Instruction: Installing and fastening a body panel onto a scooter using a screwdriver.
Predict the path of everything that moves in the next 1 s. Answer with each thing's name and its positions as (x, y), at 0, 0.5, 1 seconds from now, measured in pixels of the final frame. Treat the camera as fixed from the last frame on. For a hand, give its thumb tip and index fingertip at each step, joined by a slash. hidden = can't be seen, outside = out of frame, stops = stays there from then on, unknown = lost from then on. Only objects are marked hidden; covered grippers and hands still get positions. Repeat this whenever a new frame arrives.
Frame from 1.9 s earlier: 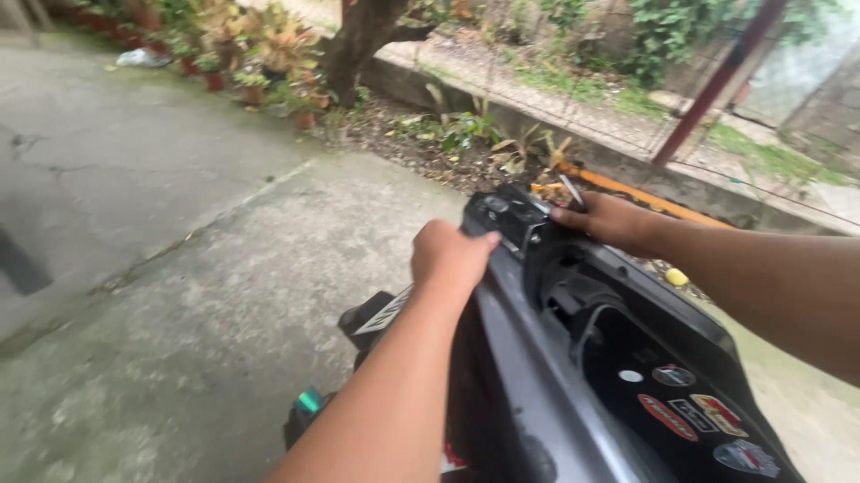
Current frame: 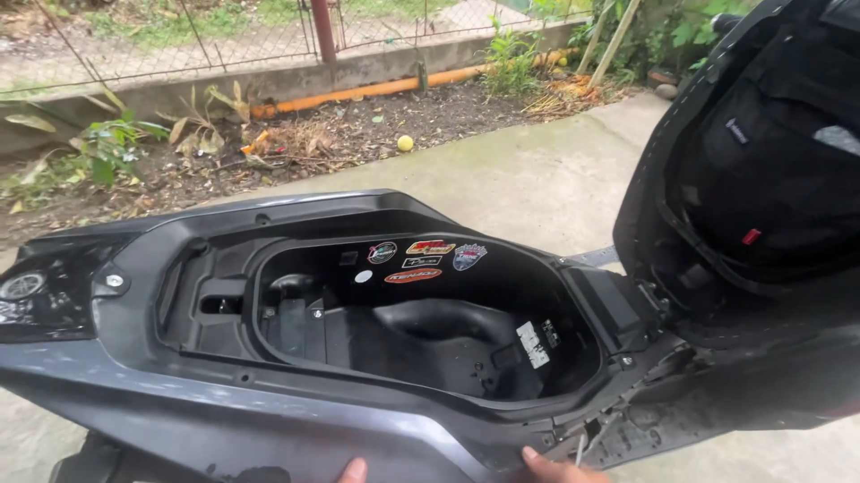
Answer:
right hand: (535, 447)/(543, 457) (543, 451)/(546, 462) (542, 477)/(536, 464)

